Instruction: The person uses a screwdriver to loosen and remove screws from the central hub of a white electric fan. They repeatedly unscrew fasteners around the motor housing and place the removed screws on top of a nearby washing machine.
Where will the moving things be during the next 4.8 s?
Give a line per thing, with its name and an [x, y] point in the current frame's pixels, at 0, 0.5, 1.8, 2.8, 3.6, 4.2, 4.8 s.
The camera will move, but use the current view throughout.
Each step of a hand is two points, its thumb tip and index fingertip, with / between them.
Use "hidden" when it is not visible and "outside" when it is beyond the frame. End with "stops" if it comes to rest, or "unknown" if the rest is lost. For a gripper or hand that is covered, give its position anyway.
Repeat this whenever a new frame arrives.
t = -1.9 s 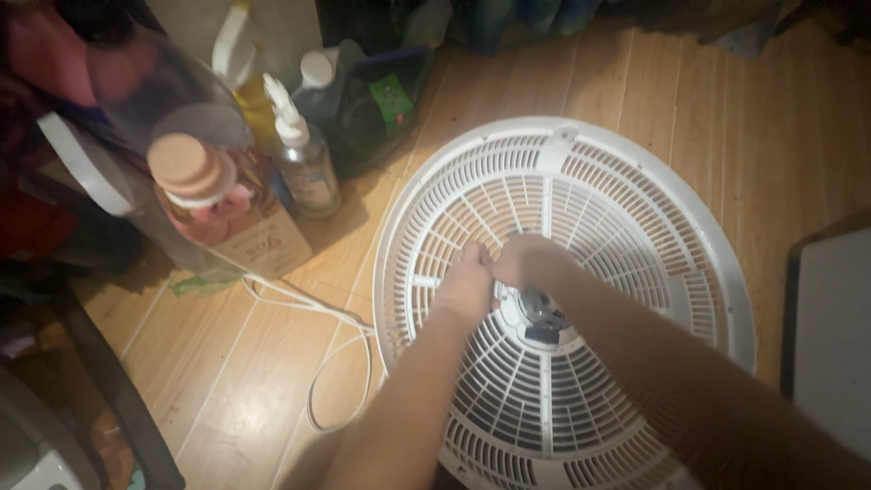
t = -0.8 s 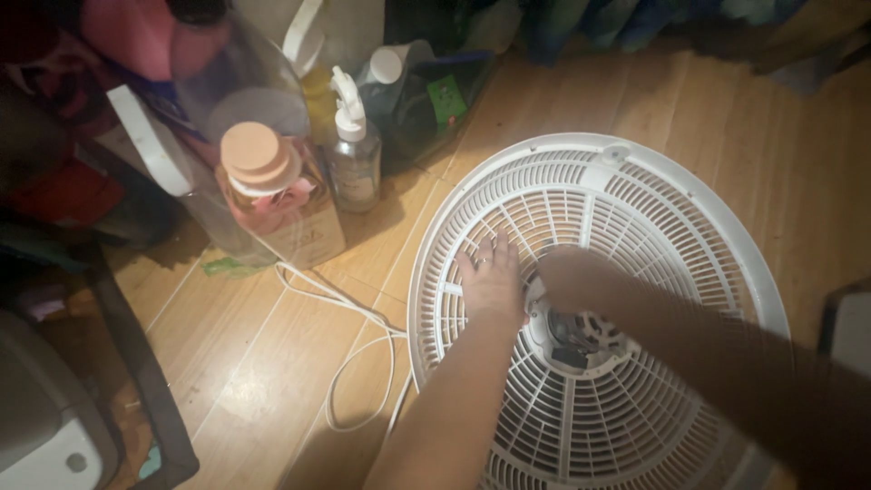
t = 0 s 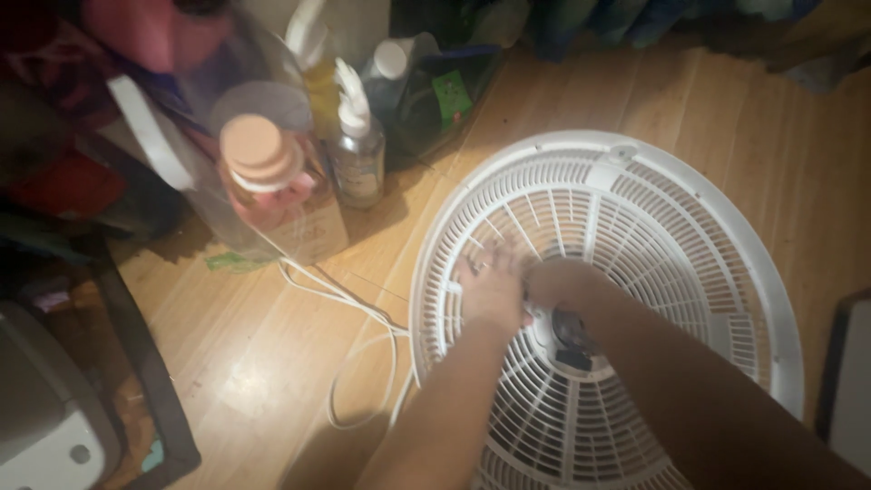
small black-handled screwdriver: hidden hidden [543, 327] hidden hidden hidden [555, 277]
left hand: [527, 324]/[521, 252] [518, 328]/[519, 280] [512, 361]/[515, 347] [506, 363]/[507, 333] [522, 347]/[540, 316] [526, 342]/[540, 310] [517, 346]/[533, 315]
right hand: [541, 301]/[544, 298] [550, 310]/[544, 304] [568, 335]/[556, 326] [514, 324]/[520, 315] [555, 312]/[557, 309] [568, 323]/[571, 314] [572, 291]/[554, 280]

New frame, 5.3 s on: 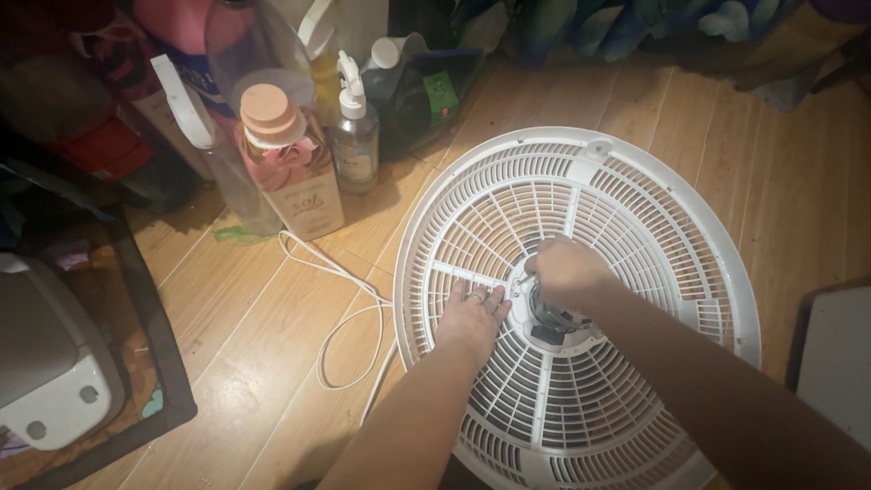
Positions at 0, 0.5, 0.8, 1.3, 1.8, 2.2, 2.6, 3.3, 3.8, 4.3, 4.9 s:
small black-handled screwdriver: [531, 275] [529, 276] [528, 276] [570, 290] [619, 305] [685, 408] [712, 422] hidden hidden hidden hidden
left hand: [488, 325]/[508, 298] [489, 329]/[509, 300] [488, 325]/[509, 297] [495, 335]/[509, 310] [512, 312]/[500, 305] [529, 296]/[526, 293] [512, 280]/[509, 271] unknown
right hand: [544, 292]/[528, 274] [548, 289]/[535, 277] [546, 288]/[539, 280] [526, 279]/[527, 286] [602, 316]/[620, 308] [657, 400]/[668, 401] [685, 415]/[691, 412] unknown

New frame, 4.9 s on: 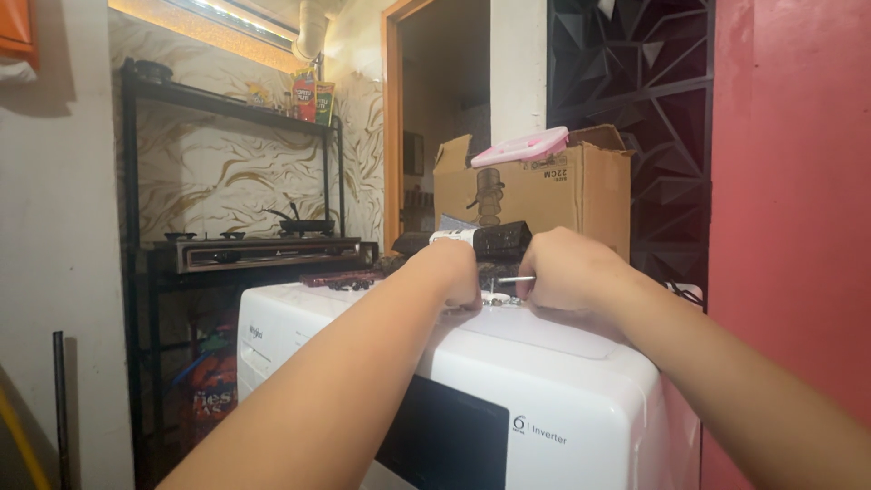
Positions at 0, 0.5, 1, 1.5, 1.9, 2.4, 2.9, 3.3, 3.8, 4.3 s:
small black-handled screwdriver: [520, 279] [512, 293] [513, 273] [514, 286] [522, 263] [421, 422] outside outside outside outside
left hand: [457, 308]/[449, 297] [464, 309]/[449, 294] [467, 303]/[458, 292] [478, 295]/[478, 292] [476, 299]/[487, 291] [358, 225]/[362, 205] outside outside outside outside
right hand: [540, 297]/[526, 296] [529, 301]/[525, 301] [520, 296]/[509, 288] [528, 298]/[516, 294] [520, 281]/[513, 280] [483, 284]/[479, 276] outside outside outside outside

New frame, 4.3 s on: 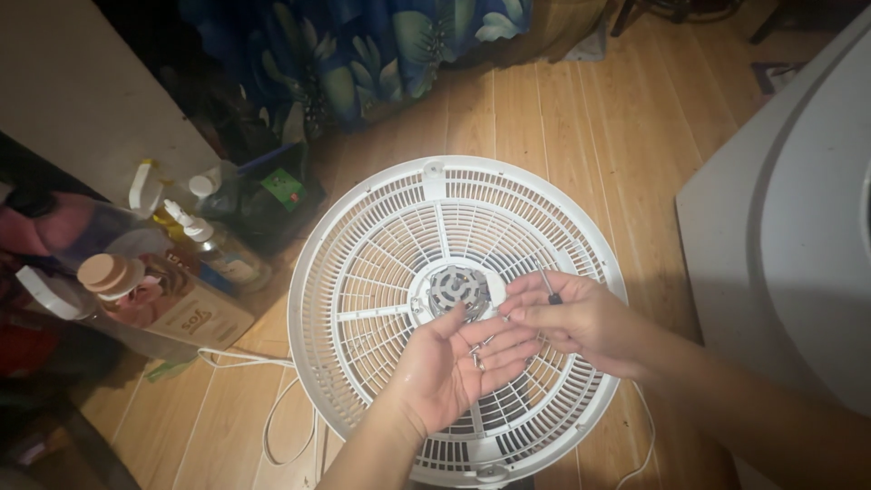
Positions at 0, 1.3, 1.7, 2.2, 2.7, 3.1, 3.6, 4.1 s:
small black-handled screwdriver: [553, 295] [504, 366] [493, 368] [478, 375] [470, 370] [459, 357] hidden hidden
single small silver screw: [505, 318] [461, 358] [459, 360] [466, 368] [462, 361] hidden hidden hidden
left hand: [459, 304]/[522, 323] [449, 354]/[462, 354] [446, 358]/[458, 360] [458, 368]/[461, 375] [453, 357]/[462, 362] [454, 356]/[458, 360] [460, 345]/[462, 330] [461, 332]/[461, 323]
right hand: [522, 314]/[507, 299] [496, 378]/[477, 358] [485, 379]/[470, 358] [478, 387]/[471, 371] [469, 374]/[464, 357] [466, 359]/[460, 356] [454, 331]/[472, 312] [467, 321]/[470, 318]

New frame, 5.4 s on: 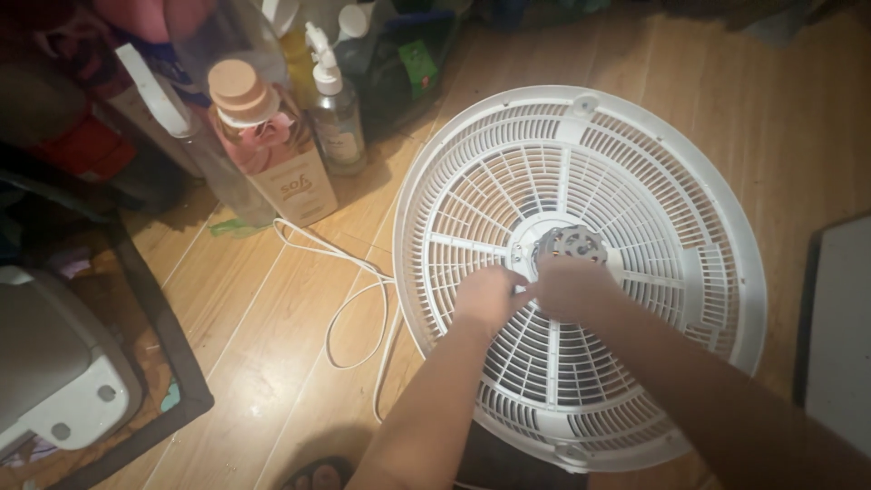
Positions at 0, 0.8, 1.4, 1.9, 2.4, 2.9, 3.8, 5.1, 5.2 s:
left hand: [530, 296]/[525, 288] [519, 306]/[533, 294] [519, 300]/[523, 278] [513, 295]/[517, 278] [517, 295]/[522, 278] [518, 297]/[519, 273] [525, 304]/[524, 291] [508, 297]/[510, 280] [504, 293]/[511, 283]
right hand: [550, 289]/[549, 283] [554, 306]/[557, 305] [544, 289]/[544, 276] [539, 288]/[538, 282] [543, 281]/[544, 280] [539, 293]/[541, 291] [530, 288]/[541, 288] [512, 295]/[529, 288] [509, 293]/[530, 289]

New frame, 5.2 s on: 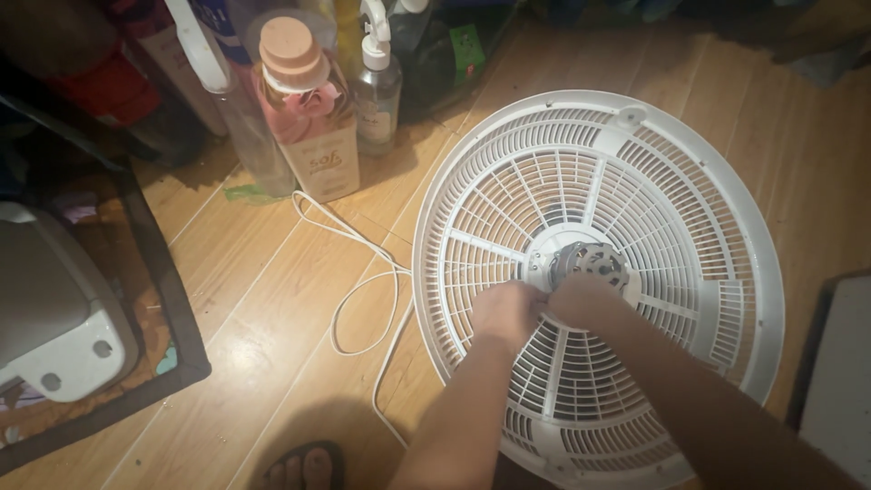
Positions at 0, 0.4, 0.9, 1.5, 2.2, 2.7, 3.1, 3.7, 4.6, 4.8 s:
right hand: [539, 307]/[559, 309] [562, 306]/[571, 307] [548, 300]/[571, 300] [556, 306]/[569, 302] [549, 299]/[570, 306] [568, 313]/[574, 316] [580, 324]/[580, 321] [553, 309]/[567, 307] [585, 325]/[578, 309] [587, 330]/[583, 320]

